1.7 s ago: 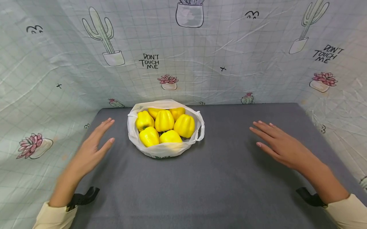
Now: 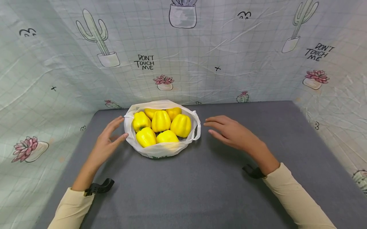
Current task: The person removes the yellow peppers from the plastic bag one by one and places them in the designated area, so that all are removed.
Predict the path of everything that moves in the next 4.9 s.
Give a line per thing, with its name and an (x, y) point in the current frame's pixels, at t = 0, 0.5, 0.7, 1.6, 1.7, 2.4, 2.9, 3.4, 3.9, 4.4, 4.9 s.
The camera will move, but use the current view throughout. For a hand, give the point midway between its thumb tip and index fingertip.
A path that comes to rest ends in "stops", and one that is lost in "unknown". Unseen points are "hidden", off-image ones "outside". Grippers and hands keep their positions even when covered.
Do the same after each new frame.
yellow bell pepper: (181, 125) (181, 125) (181, 125) (181, 125) (181, 125) (182, 128) (185, 128) (183, 124) (190, 123) (195, 125) (198, 125)
left hand: (125, 127) (129, 127) (130, 126) (132, 128) stops
right hand: (206, 130) (196, 128) (192, 127) (178, 124) (176, 125) (176, 131) (179, 133) (179, 127) (190, 123) stops

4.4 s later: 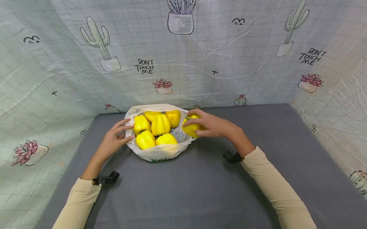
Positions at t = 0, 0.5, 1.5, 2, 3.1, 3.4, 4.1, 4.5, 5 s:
yellow bell pepper: (193, 126) (196, 127) (204, 128) (208, 127) (217, 124) (218, 122) (219, 120) stops
right hand: (190, 129) (190, 126) (197, 126) (201, 124) (210, 121) (212, 119) (213, 116) (211, 117) (213, 113)

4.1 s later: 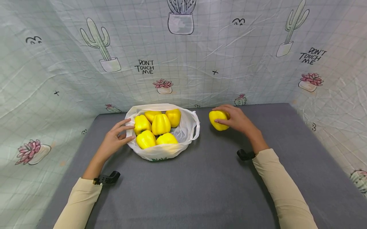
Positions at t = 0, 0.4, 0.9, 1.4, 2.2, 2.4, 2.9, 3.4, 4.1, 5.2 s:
yellow bell pepper: (219, 120) (218, 121) (218, 119) (216, 116) stops
right hand: (213, 116) (212, 116) (213, 113) (212, 109) (211, 107) (211, 106) (213, 107) (215, 106) (213, 113) (204, 120)

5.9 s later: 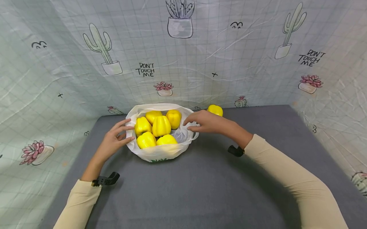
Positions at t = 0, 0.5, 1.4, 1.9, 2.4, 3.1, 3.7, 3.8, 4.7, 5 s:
yellow bell pepper: (161, 126) (161, 126) (161, 126) (160, 127) (162, 124) (164, 121) (174, 121) (175, 121) (188, 123) (189, 125)
right hand: (185, 128) (173, 130) (158, 129) (157, 133) (157, 133) (158, 129) (168, 130) (169, 131) (178, 124) (181, 124)

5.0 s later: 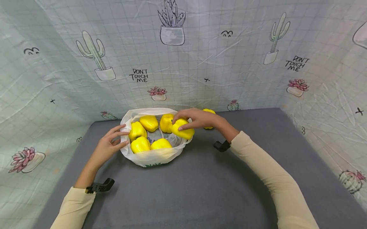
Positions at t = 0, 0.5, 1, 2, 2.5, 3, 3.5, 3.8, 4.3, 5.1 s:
yellow bell pepper: (183, 128) (188, 131) (191, 135) (199, 137) (200, 137) (203, 139) (208, 138) (210, 138) (214, 138) (220, 136)
right hand: (175, 127) (182, 128) (185, 132) (194, 134) (196, 134) (198, 136) (202, 135) (205, 135) (209, 135) (215, 133)

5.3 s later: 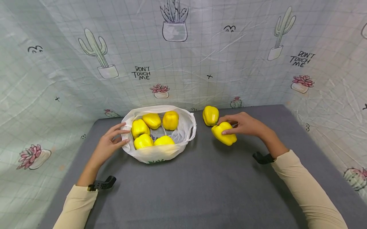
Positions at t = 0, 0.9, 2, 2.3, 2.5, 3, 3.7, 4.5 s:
yellow bell pepper: (224, 134) (226, 132) (228, 128) (229, 125) (229, 122) (229, 118) stops
right hand: (220, 129) (222, 128) (225, 123) (226, 120) (226, 117) (227, 112) stops

